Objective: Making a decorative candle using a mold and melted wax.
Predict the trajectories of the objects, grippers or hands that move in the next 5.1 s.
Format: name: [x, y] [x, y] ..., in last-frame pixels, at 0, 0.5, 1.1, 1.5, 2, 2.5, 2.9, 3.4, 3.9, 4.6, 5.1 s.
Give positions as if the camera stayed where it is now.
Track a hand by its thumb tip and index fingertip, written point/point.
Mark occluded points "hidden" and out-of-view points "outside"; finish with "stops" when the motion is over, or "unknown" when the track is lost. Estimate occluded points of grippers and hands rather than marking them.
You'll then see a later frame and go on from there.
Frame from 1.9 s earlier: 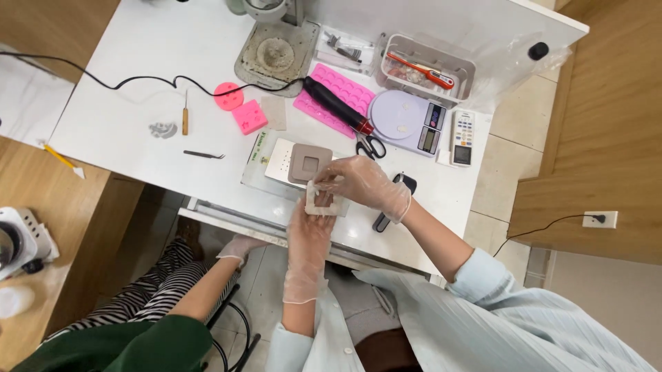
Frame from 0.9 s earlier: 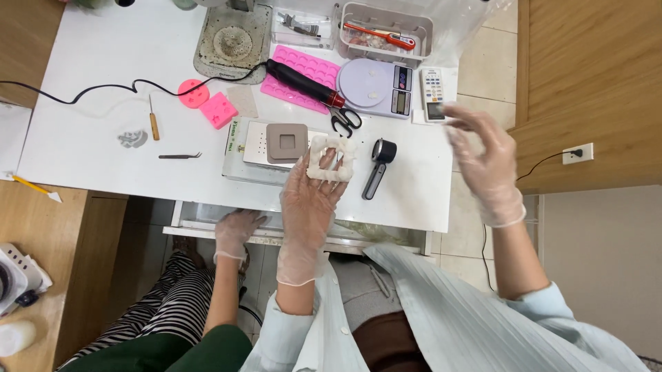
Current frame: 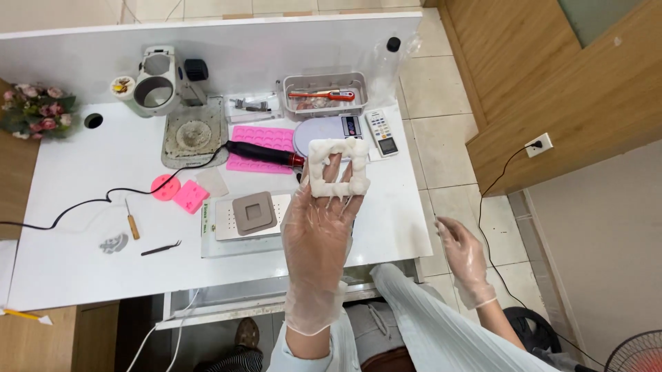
white square wax frame: [338, 167] [344, 165] [261, 188] [263, 186] [237, 197] [239, 186] [243, 191] [246, 208] [236, 233] [254, 226] [243, 225]
left hand: [302, 184]/[318, 154] [304, 180]/[323, 153] [231, 205]/[245, 182] [230, 203]/[246, 184] [202, 219]/[219, 197] [211, 211]/[223, 188] [214, 213]/[225, 190] [219, 228]/[230, 207] [214, 246]/[226, 229] [237, 235]/[255, 220] [224, 233]/[244, 219]
right hand: [439, 227]/[440, 222] [378, 176]/[376, 156] [387, 149]/[385, 147] [321, 147]/[325, 137] [308, 145]/[312, 135] [309, 155]/[332, 145] [313, 144]/[321, 128] [312, 139]/[311, 130] [303, 136]/[304, 120] [259, 249]/[231, 203] [251, 249]/[221, 195]

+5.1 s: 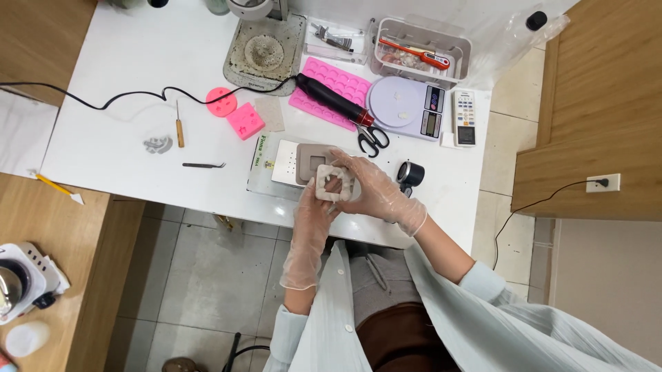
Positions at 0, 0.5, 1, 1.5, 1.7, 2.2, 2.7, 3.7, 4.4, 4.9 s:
white square wax frame: [333, 183] [307, 165] [321, 169] [397, 187] [410, 206] [427, 214] [321, 194] [310, 189] [302, 183] [299, 182]
taupe square silicone mold: [316, 164] [316, 164] [316, 164] [315, 190] [313, 191] [310, 196] [305, 187] stops
left hand: [308, 183]/[325, 175] [262, 185]/[269, 173] [298, 200]/[272, 157] [314, 200]/[309, 186] [314, 194]/[310, 187] [342, 237]/[320, 204] [290, 232]/[273, 206] [295, 214]/[273, 189] [309, 218]/[276, 188] [303, 215]/[266, 187]
right hand: [339, 209]/[332, 147] [314, 185]/[304, 127] [325, 193]/[322, 128] [392, 210]/[421, 154] [403, 229]/[437, 173] [418, 235]/[457, 178] [328, 215]/[329, 149] [320, 209]/[306, 147] [302, 207]/[312, 144] [302, 210]/[316, 149]

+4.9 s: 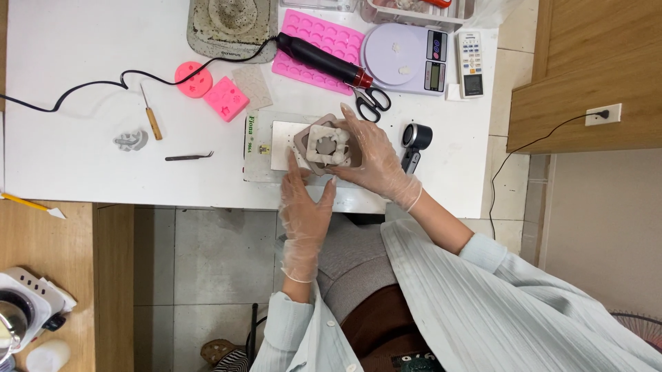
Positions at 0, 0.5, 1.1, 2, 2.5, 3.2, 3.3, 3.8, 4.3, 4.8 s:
white square wax frame: [327, 146] [324, 145] [324, 147] [322, 146] [318, 148] [324, 158] [325, 160] [327, 157] [331, 137] [331, 137]
small white wax piece: [404, 70] [404, 70] [404, 70] [404, 70] [404, 70] [404, 70] [404, 70] [404, 70] [404, 70] [406, 54]
left hand: [333, 181]/[288, 153] [310, 171]/[308, 118] [311, 165]/[313, 127] [312, 182]/[304, 120] [319, 184]/[292, 131] [329, 184]/[296, 139] [329, 186]/[295, 139] [328, 186]/[307, 138] [332, 185]/[277, 135] [333, 169]/[281, 137]
right hand: [330, 176]/[346, 106] [333, 170]/[349, 107] [333, 170]/[348, 110] [332, 176]/[351, 112] [333, 178]/[344, 117] [348, 178]/[341, 123] [350, 180]/[346, 120] [355, 175]/[341, 126] [419, 71]/[427, 44] [404, 59]/[410, 53]

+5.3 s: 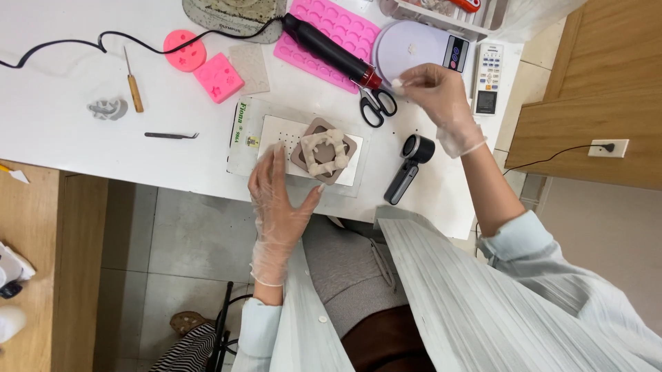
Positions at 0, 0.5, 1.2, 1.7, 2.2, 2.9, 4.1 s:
small white wax piece: [396, 84] [315, 160] [316, 164] [318, 162] hidden hidden hidden
left hand: [322, 189]/[278, 149] [324, 188]/[274, 146] [325, 187]/[275, 146] [325, 185]/[275, 146] [325, 187]/[276, 146] [326, 187]/[277, 148] [331, 195]/[312, 169]
right hand: [395, 92]/[399, 81] [327, 170]/[320, 157] [336, 173]/[330, 153] [325, 198]/[318, 165] [322, 203]/[315, 160] [329, 202]/[316, 165] [327, 204]/[321, 165]

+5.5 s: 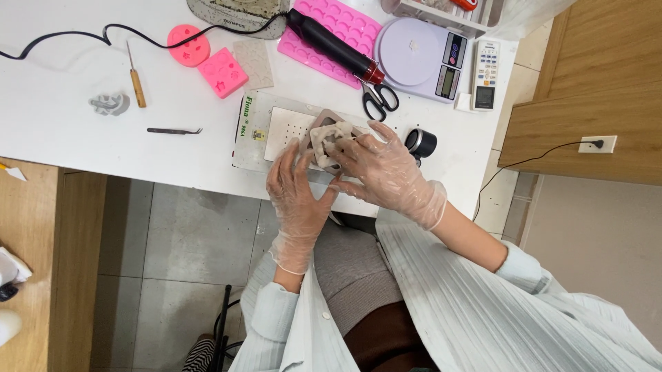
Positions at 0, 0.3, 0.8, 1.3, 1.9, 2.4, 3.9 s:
left hand: [338, 181]/[311, 152] [338, 173]/[305, 147] [339, 171]/[306, 139] [342, 170]/[306, 136] [343, 173]/[307, 137] [346, 178]/[308, 136] [317, 214]/[260, 179]
right hand: [336, 188]/[335, 152] [333, 187]/[334, 153] [333, 187]/[332, 154] [365, 159]/[351, 140] [347, 172]/[337, 149] [349, 169]/[349, 151] [352, 185]/[332, 161]

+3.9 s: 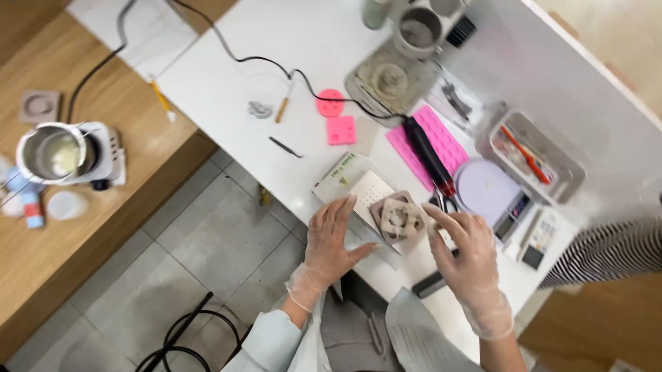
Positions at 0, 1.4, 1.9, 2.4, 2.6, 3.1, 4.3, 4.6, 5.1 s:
steel melting pot with handle: [53, 154] [80, 187] [111, 176] [153, 156] [169, 147] [258, 143] [346, 131] [351, 133] [333, 133]
small gold spoon: hidden [131, 167] [147, 161] [203, 151] [222, 150] [293, 153] [362, 151] [366, 156] [384, 164]
left hand: [378, 249]/[351, 200] [130, 218]/[133, 236] [177, 221]/[179, 238] [205, 214]/[199, 233] [213, 209]/[207, 226] [259, 210]/[243, 224] [324, 205]/[309, 217] [326, 207]/[311, 219] [312, 202]/[303, 214]
right hand: [432, 234]/[429, 208] [130, 148]/[133, 146] [150, 153]/[156, 151] [214, 148]/[217, 149] [234, 150]/[234, 149] [307, 162]/[304, 161] [397, 166]/[386, 169] [406, 169]/[394, 169] [429, 174]/[412, 176]

